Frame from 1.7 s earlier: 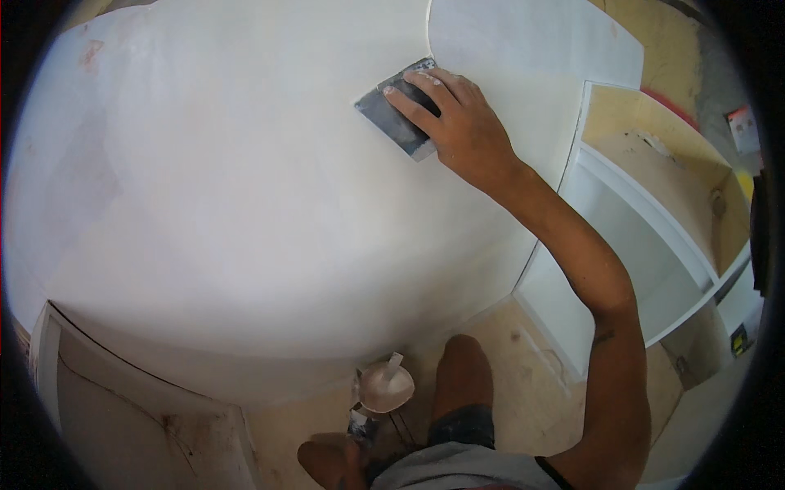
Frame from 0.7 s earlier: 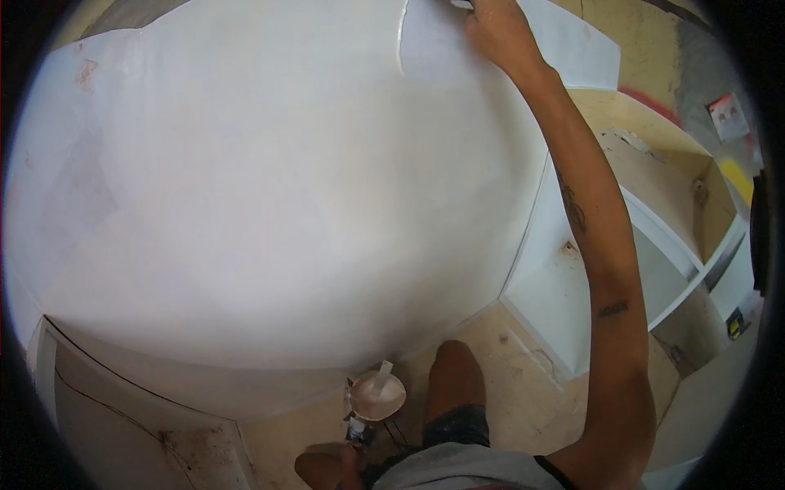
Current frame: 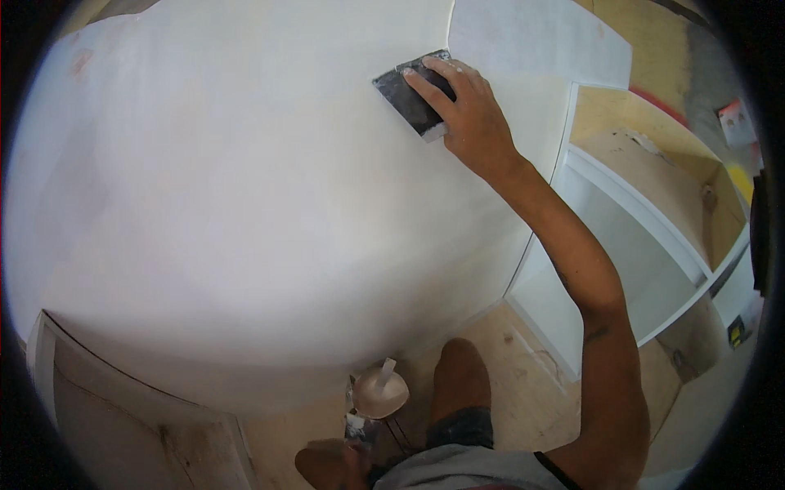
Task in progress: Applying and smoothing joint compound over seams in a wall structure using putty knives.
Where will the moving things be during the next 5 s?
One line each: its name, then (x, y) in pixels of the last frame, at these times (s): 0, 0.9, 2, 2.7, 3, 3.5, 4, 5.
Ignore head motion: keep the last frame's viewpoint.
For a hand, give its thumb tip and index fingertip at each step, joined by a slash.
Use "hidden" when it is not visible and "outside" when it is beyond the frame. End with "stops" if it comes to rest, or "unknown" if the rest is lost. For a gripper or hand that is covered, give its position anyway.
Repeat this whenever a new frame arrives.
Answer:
dark rectangular putty blade: (417, 96) (391, 400) (500, 308) outside outside outside outside (456, 109)
shiny steel putty blade: (359, 429) (339, 427) (433, 368) (462, 360) (460, 364) (453, 357) (452, 360) (462, 361)
left hand: (349, 435)/(356, 427) (293, 418)/(319, 402) (424, 393)/(451, 375) (455, 377)/(473, 351) (453, 381)/(470, 353) (446, 373)/(462, 346) (447, 377)/(460, 352) (459, 378)/(473, 349)
right hand: (449, 105)/(411, 74) (390, 419)/(363, 391) (508, 315)/(495, 311) outside outside outside (502, 0)/outside (477, 109)/(455, 88)

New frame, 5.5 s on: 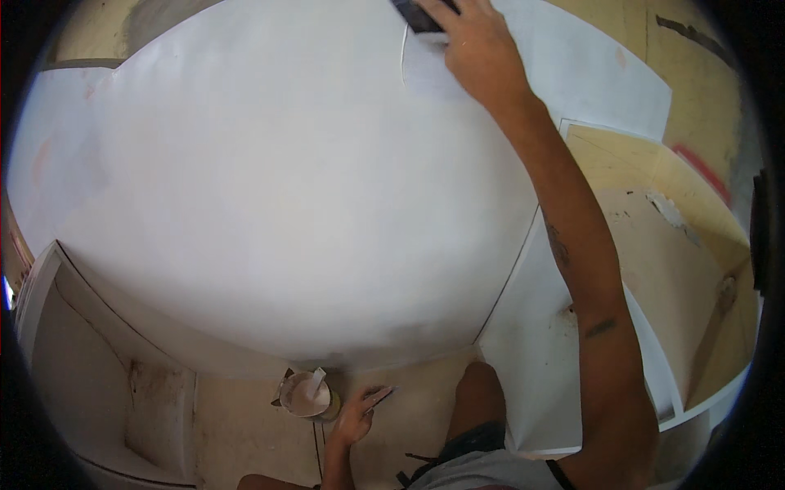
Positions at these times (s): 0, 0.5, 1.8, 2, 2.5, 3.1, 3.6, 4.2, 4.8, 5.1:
dark rectangular putty blade: (421, 11) (432, 22) (474, 32) (474, 29) (475, 24) (447, 131) (437, 399) (454, 327) (545, 51) (518, 23)
shiny steel putty blade: (380, 396) (381, 389) (384, 397) (386, 401) (387, 393) (393, 390) (377, 371) (447, 342) (418, 365) (420, 365)
left hand: (370, 409)/(390, 388) (373, 404)/(392, 384) (371, 411)/(394, 390) (374, 415)/(396, 393) (376, 408)/(396, 387) (387, 395)/(393, 381) (348, 363)/(370, 355) (437, 355)/(467, 325) (399, 382)/(432, 366) (401, 378)/(432, 364)
right hand: (457, 23)/outside (458, 26)/outside (498, 56)/(477, 21) (517, 16)/outside (496, 21)/outside (470, 146)/(445, 116) (432, 413)/(421, 401) (473, 326)/(455, 322) (555, 69)/(543, 43) (540, 19)/outside

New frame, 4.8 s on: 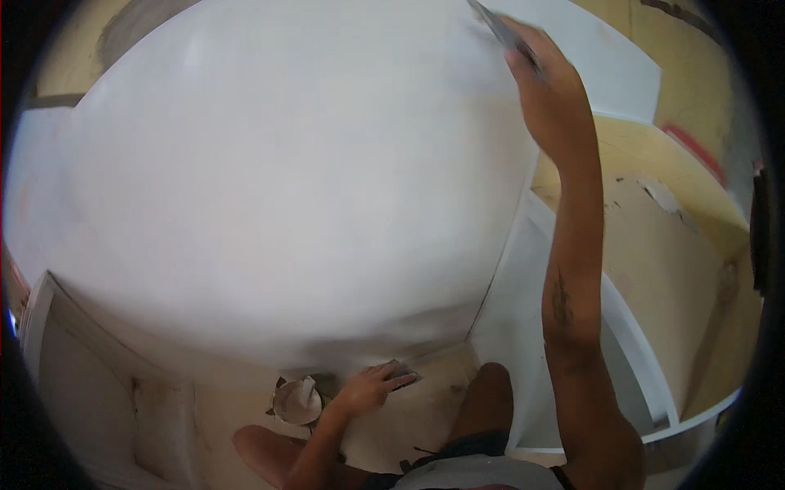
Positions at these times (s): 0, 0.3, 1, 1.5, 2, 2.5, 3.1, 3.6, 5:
dark rectangular putty blade: (503, 32) (470, 4) (452, 10) (445, 122) (436, 117) (425, 112) (441, 330) (463, 296) hidden
shiny steel putty blade: (400, 374) (402, 373) (395, 374) (402, 369) (400, 371) (396, 365) (403, 338) (401, 304) (407, 369)
left hand: (382, 391)/(414, 375) (383, 387)/(414, 372) (376, 384)/(403, 370) (382, 381)/(411, 365) (379, 383)/(406, 366) (388, 381)/(410, 361) (360, 322)/(389, 309) (391, 337)/(425, 306) (389, 382)/(423, 366)
right hand: (516, 52)/(501, 23) outside (485, 16)/outside (470, 140)/(445, 101) (496, 11)/outside (450, 126)/(427, 92) (424, 361)/(419, 327) (469, 334)/(473, 300) (503, 2)/outside

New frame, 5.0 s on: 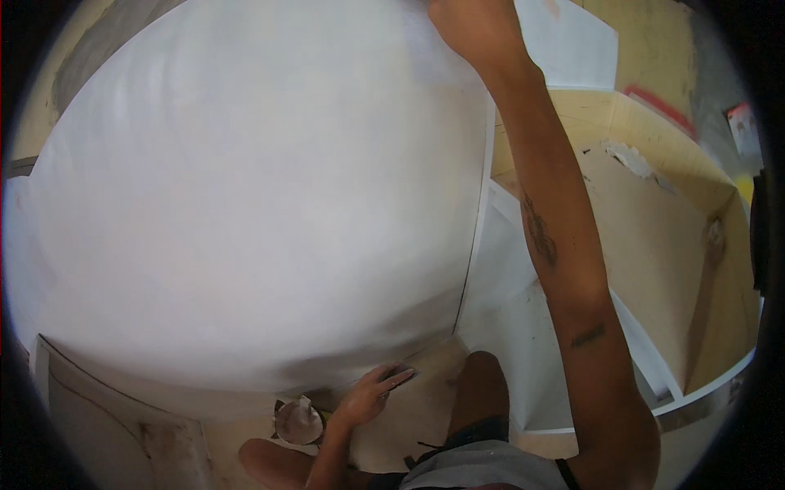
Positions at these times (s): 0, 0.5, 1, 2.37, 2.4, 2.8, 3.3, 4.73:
dark rectangular putty blade: hidden (402, 97) (434, 263) (474, 337) (468, 354) (446, 375) (412, 405) (356, 422)
shiny steel putty blade: (397, 376) (394, 371) (386, 365) (417, 375) (408, 380) (382, 400) (357, 426) (313, 433)
left hand: (382, 391)/(412, 371) (381, 389)/(406, 365) (351, 362)/(376, 349) (378, 380)/(393, 372) (379, 380)/(392, 371) (356, 406)/(366, 398) (340, 432)/(346, 423) (287, 437)/(301, 423)
right hand: outside (438, 118)/(405, 72) (445, 306)/(422, 246) (472, 345)/(474, 332) (467, 346)/(471, 333) (426, 351)/(417, 350) (410, 409)/(411, 394) (355, 427)/(338, 408)

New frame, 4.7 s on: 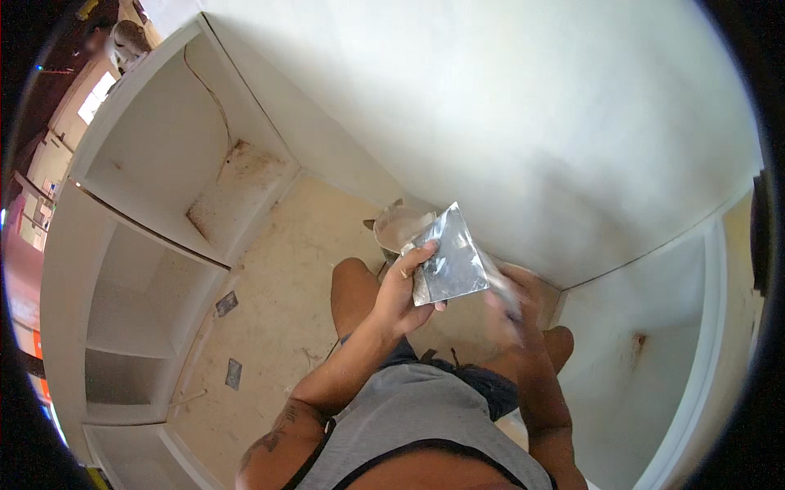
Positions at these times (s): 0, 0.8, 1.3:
dark rectangular putty blade: (500, 287) (484, 270) (466, 273)
shiny steel putty blade: (449, 258) (428, 270) (412, 278)
left hand: (422, 240)/(444, 239) (442, 285)/(449, 236) (432, 295)/(434, 254)
right hand: (493, 291)/(498, 258) (498, 279)/(486, 275) (471, 286)/(475, 271)

